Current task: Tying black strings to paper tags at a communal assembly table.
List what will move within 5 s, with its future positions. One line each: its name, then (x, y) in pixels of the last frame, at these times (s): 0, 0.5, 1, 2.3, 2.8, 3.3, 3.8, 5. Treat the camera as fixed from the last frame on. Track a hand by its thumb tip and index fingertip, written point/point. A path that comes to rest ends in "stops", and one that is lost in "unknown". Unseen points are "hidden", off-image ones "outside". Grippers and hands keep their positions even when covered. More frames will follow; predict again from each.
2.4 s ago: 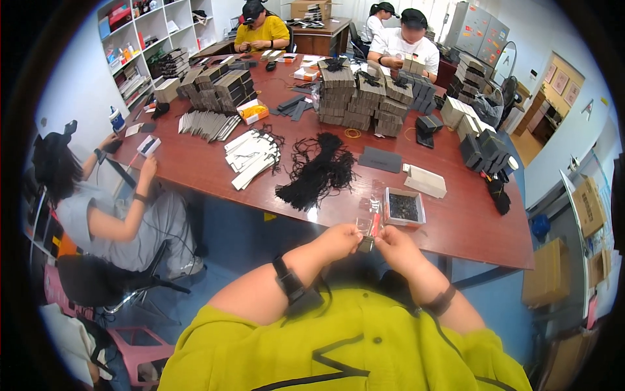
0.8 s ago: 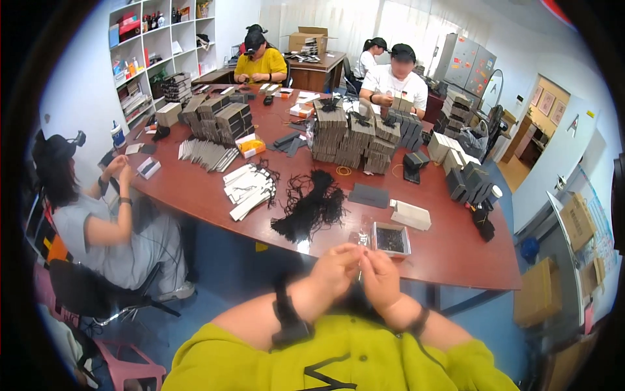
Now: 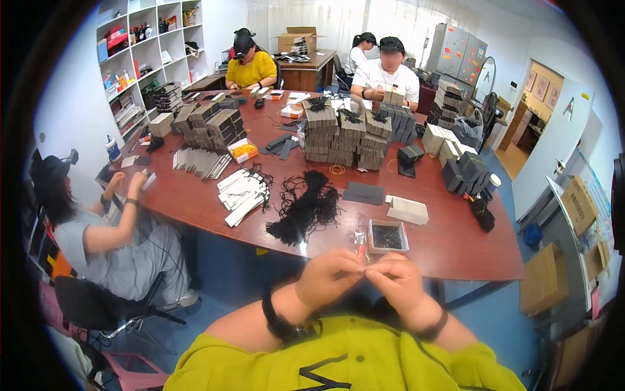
left hand: (359, 276)/(360, 270) (358, 304)/(365, 300) (359, 276)/(359, 272) (358, 269)/(356, 269) (361, 269)/(358, 262) (350, 263)/(347, 259) (363, 279)/(367, 255) (311, 281)/(306, 283)
right hand: (367, 275)/(368, 271) (370, 307)/(368, 302) (368, 276)/(370, 272) (364, 274)/(362, 273) (372, 266)/(368, 267) (368, 267)/(365, 268) (363, 273)/(358, 275) (364, 275)/(367, 271)

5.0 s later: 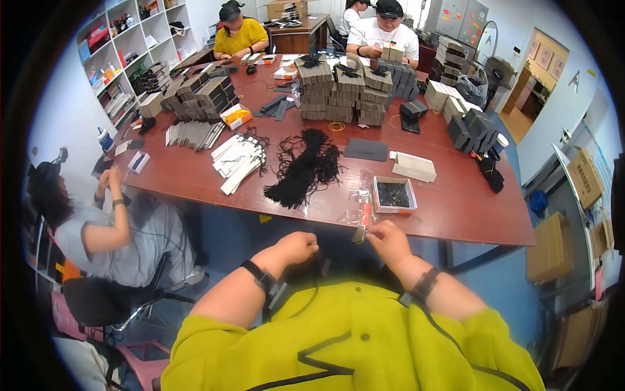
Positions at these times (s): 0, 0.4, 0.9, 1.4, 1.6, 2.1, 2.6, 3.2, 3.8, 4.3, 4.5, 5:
grey paper hang tag: (358, 236) (336, 261) (334, 261) (342, 257) (354, 253) (341, 265) (343, 256) (345, 247) (324, 213) (241, 174) (229, 175) (241, 178)
black string: (367, 231) (352, 255) (355, 252) (361, 245) (366, 238) (361, 240) (358, 249) (370, 228) (296, 184) (255, 160) (247, 159) hidden
left hand: (316, 246)/(310, 249) (324, 270)/(319, 275) (324, 259)/(319, 264) (330, 254)/(325, 257) (336, 253)/(332, 256) (355, 246)/(351, 242) (352, 256)/(358, 251) (354, 259)/(351, 227) (324, 225)/(319, 204) (254, 180)/(249, 165) (252, 174)/(247, 161) (315, 162)/(309, 157)
right hand: (371, 238)/(374, 233) (358, 257)/(353, 258) (364, 244)/(360, 247) (373, 241)/(371, 244) (383, 234)/(380, 238) (365, 241)/(359, 246) (363, 253)/(356, 256) (387, 223)/(383, 217) (398, 217)/(394, 210) (429, 211)/(432, 202) (423, 210)/(428, 201) (424, 209)/(427, 202)

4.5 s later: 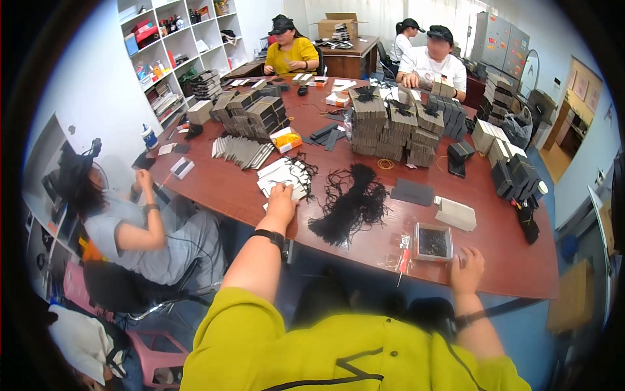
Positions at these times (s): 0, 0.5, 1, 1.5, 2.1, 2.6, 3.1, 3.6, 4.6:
grey paper hang tag: (276, 199) (289, 204) stops
grey paper hang tag: hidden hidden hidden hidden (454, 224) (470, 240) (477, 241) (460, 255) (408, 309)
black paper hang tag: hidden hidden hidden hidden hidden hidden (405, 230) (385, 287) (383, 294)
left hand: (299, 201)/(296, 188) (363, 200)/(357, 194) (392, 201)/(388, 193) (390, 204)/(386, 193) (393, 205)/(392, 194) (393, 205)/(390, 197) (391, 220)/(394, 216) (395, 287)/(398, 281) (397, 287)/(401, 281)
right hand: (459, 258)/(465, 250) (460, 258)/(465, 251) (457, 235)/(458, 222) (457, 234)/(457, 223) (457, 237)/(457, 233) (466, 256)/(469, 256) (470, 252)/(474, 251) (455, 268)/(458, 266) (407, 316)/(409, 311)

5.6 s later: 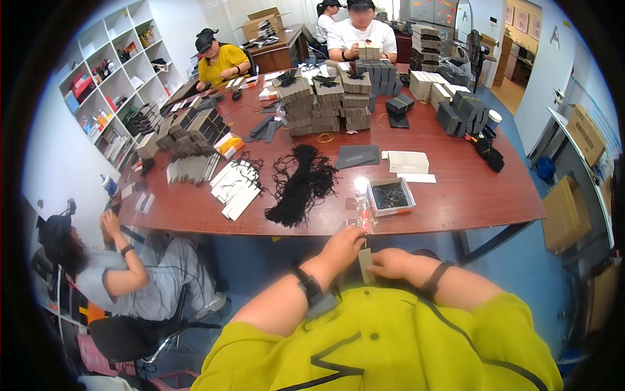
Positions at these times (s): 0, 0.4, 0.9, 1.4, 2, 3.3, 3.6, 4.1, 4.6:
grey paper hang tag: (366, 266) (362, 253) (364, 243) stops
black string: hidden hidden hidden (293, 179) (327, 193) (366, 214) (364, 217) stops
left hand: (361, 240)/(362, 232) (346, 240)/(344, 236) (313, 205)/(308, 203) (289, 173)/(290, 172) (303, 186)/(305, 182) (360, 223)/(361, 226) (359, 224)/(359, 226) (357, 223)/(356, 223) (357, 225)/(357, 220)
right hand: (369, 270)/(371, 267) (366, 256)/(373, 261) (385, 270)/(393, 274) (391, 235)/(394, 238) (338, 207)/(334, 212) (373, 209)/(372, 210) (369, 213)/(370, 214) (365, 227)/(366, 224) (363, 221)/(356, 220)

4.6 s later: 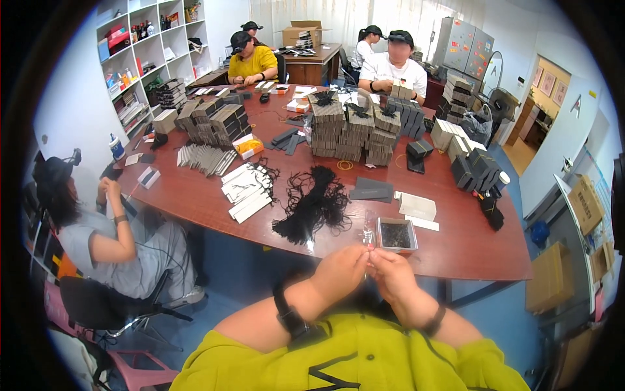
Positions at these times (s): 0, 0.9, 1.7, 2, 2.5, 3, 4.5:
black string: (370, 251) (336, 234) (371, 267) (372, 272) (369, 261) (370, 258) (368, 252)
left hand: (367, 257)/(368, 253) (323, 229)/(324, 227) (371, 276)/(374, 259) (370, 277)/(371, 270) (364, 259)/(363, 259) (363, 255)/(364, 256) (367, 255)/(367, 254)
right hand: (372, 254)/(365, 252) (420, 235)/(416, 237) (373, 269)/(373, 273) (370, 276)/(372, 279) (375, 263)/(373, 260) (374, 260)/(371, 261) (376, 250)/(371, 254)

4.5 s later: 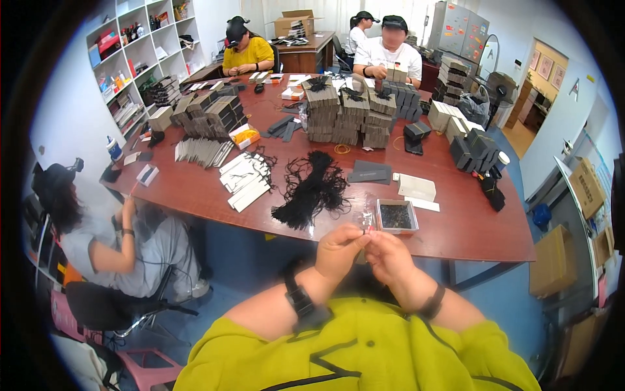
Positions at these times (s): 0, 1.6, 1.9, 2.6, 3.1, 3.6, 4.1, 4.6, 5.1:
black string: (367, 234) (376, 244) (375, 244) (368, 245) (369, 252) (372, 260) (363, 258) stops
left hand: (366, 237)/(367, 236) (372, 249)/(369, 238) (372, 251)/(370, 243) (356, 243)/(355, 242) (376, 264)/(377, 229) (364, 263)/(360, 265) (353, 258)/(349, 260) (358, 260)/(357, 262) (345, 266)/(342, 268)
right hand: (375, 232)/(370, 236) (382, 241)/(379, 243) (378, 244)/(375, 245) (378, 246)/(376, 247) (369, 254)/(366, 256) (378, 262)/(379, 265) (371, 259)/(373, 264) (372, 256)/(374, 254) (369, 262)/(373, 261)

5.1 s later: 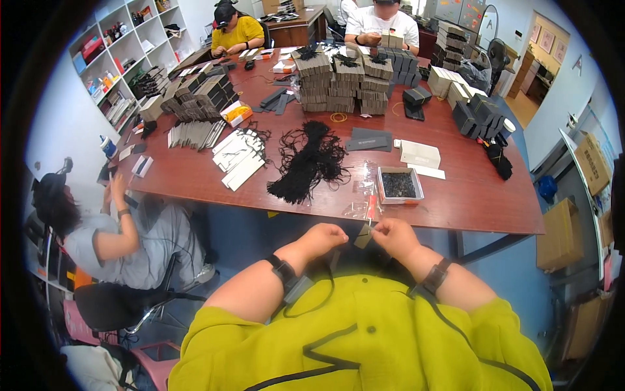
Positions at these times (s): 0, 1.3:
black string: (371, 229) (376, 207)
left hand: (348, 239)/(345, 242) (353, 227)/(358, 219)
right hand: (373, 235)/(377, 233) (402, 213)/(400, 213)

